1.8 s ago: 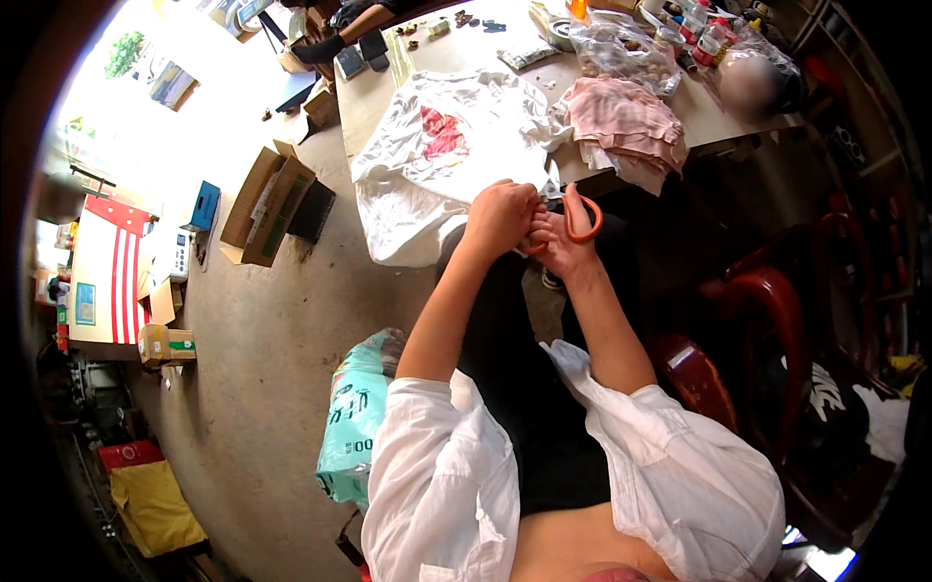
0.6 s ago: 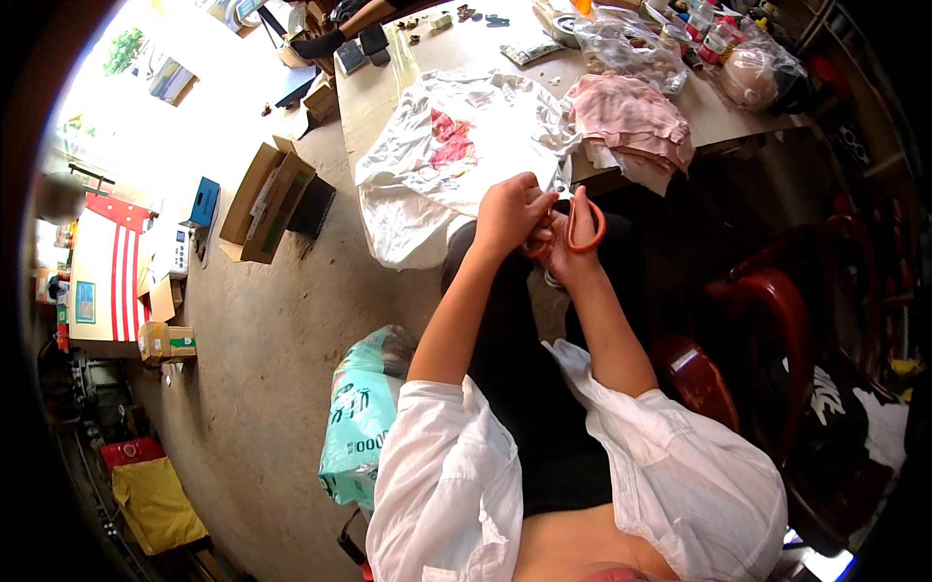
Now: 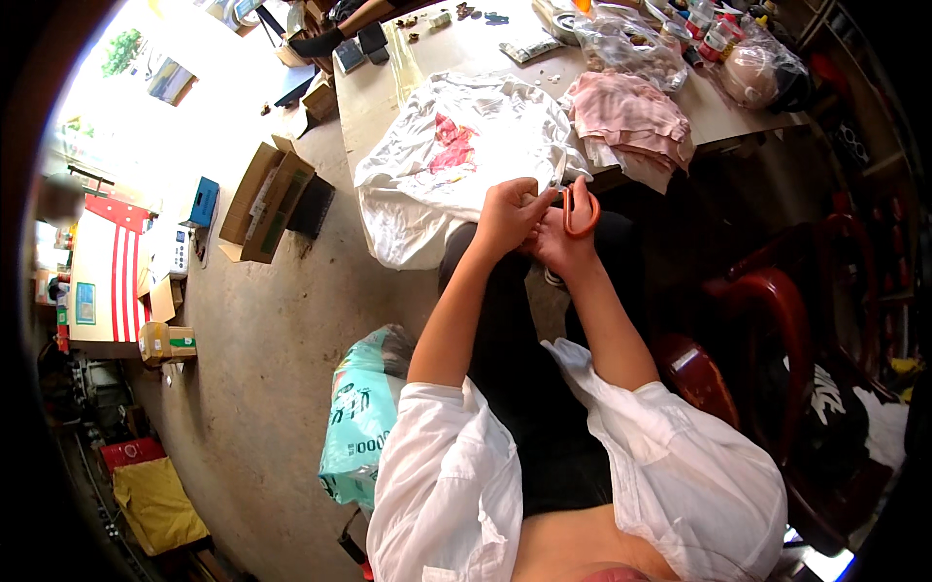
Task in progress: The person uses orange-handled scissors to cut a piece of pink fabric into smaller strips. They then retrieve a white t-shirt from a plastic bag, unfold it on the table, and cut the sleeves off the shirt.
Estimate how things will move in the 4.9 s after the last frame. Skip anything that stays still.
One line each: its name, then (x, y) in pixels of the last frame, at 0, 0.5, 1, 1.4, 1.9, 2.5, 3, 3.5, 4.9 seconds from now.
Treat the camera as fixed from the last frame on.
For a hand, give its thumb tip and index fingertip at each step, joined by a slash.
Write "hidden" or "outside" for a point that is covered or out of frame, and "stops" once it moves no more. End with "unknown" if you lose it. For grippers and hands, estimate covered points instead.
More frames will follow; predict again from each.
orange-handled scissors: (564, 198) (575, 186) (530, 149) (537, 205) (489, 222) (506, 221) (537, 216) (541, 213) (547, 213)
white t-shirt with red print: (460, 157) (461, 156) (446, 159) (460, 154) (450, 156) (452, 172) stops
left hand: (553, 190)/(536, 209) (547, 188)/(524, 208) (510, 170)/(501, 189) (527, 204)/(522, 215) (512, 144)/(511, 127) (468, 94)/(456, 99) (508, 178)/(495, 165) (512, 193)/(505, 193) (497, 176)/(491, 170)
right hand: (586, 178)/(530, 198) (590, 160)/(553, 183) (532, 132)/(519, 164) (518, 199)/(509, 198) (483, 230)/(498, 222) (492, 225)/(505, 231) (530, 207)/(515, 225) (528, 224)/(522, 215) (571, 182)/(517, 220)

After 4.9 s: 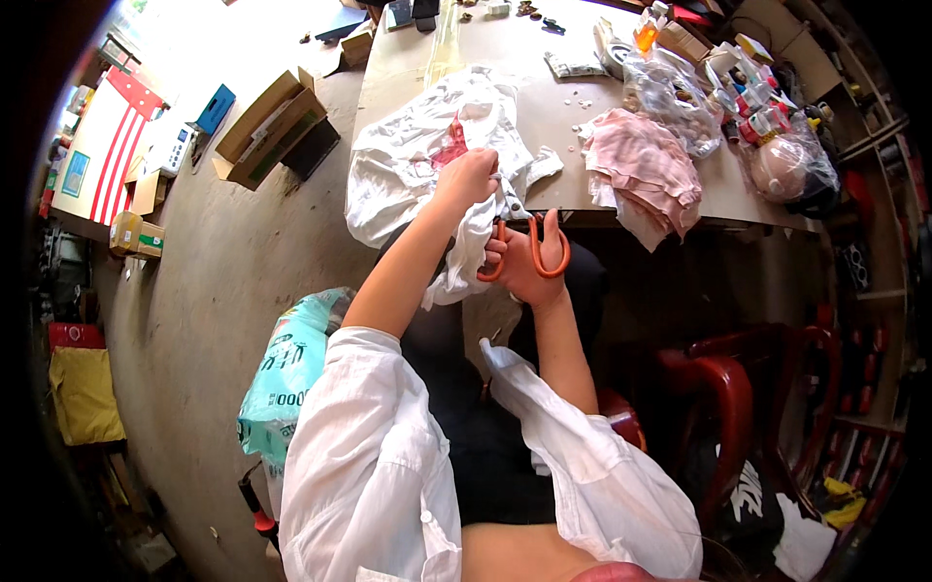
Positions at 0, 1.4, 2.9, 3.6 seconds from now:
left hand: (490, 180)/(487, 172) (511, 197)/(510, 191) (524, 146)/(519, 137) (433, 151)/(423, 143)
right hand: (559, 210)/(492, 230) (556, 208)/(499, 215) (547, 226)/(504, 237) (531, 217)/(489, 242)

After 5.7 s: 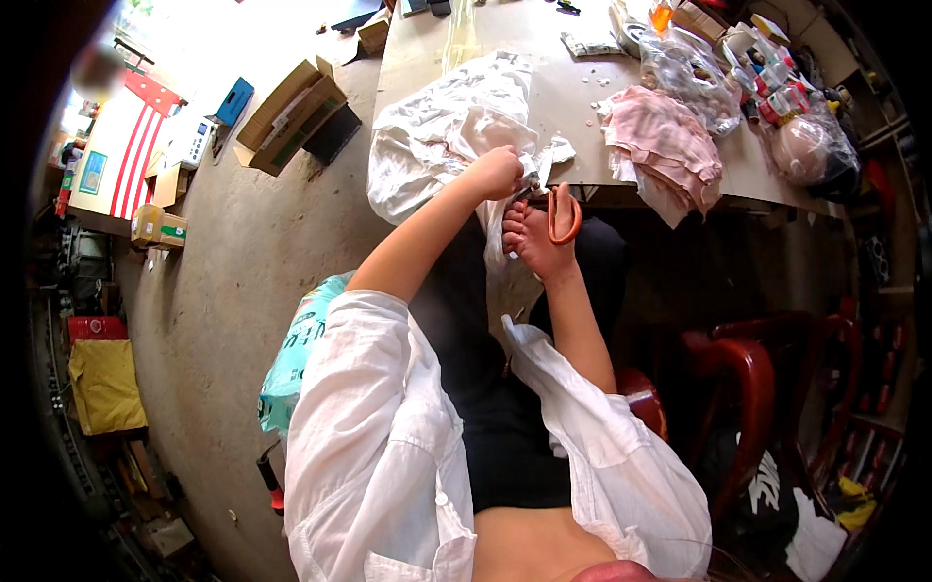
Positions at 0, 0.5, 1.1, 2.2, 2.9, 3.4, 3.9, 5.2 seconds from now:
orange-handled scissors: (548, 205) (532, 209) (544, 202) (559, 205) (569, 199) (668, 218) (650, 207) (534, 200)
white t-shirt with red print: (456, 138) (452, 139) (456, 140) (463, 144) (459, 143) (497, 158) (494, 144) (506, 118)
left hand: (516, 185)/(509, 183) (512, 191)/(506, 183) (517, 184)/(514, 183) (526, 208)/(525, 201) (511, 216)/(523, 204) (412, 158)/(397, 151) (398, 50)/(392, 47) (537, 62)/(527, 42)
right hand: (564, 185)/(527, 210) (547, 187)/(521, 219) (566, 180)/(520, 203) (579, 184)/(518, 188) (543, 184)/(540, 190) (648, 189)/(659, 195) (626, 179)/(640, 184) (499, 196)/(515, 195)

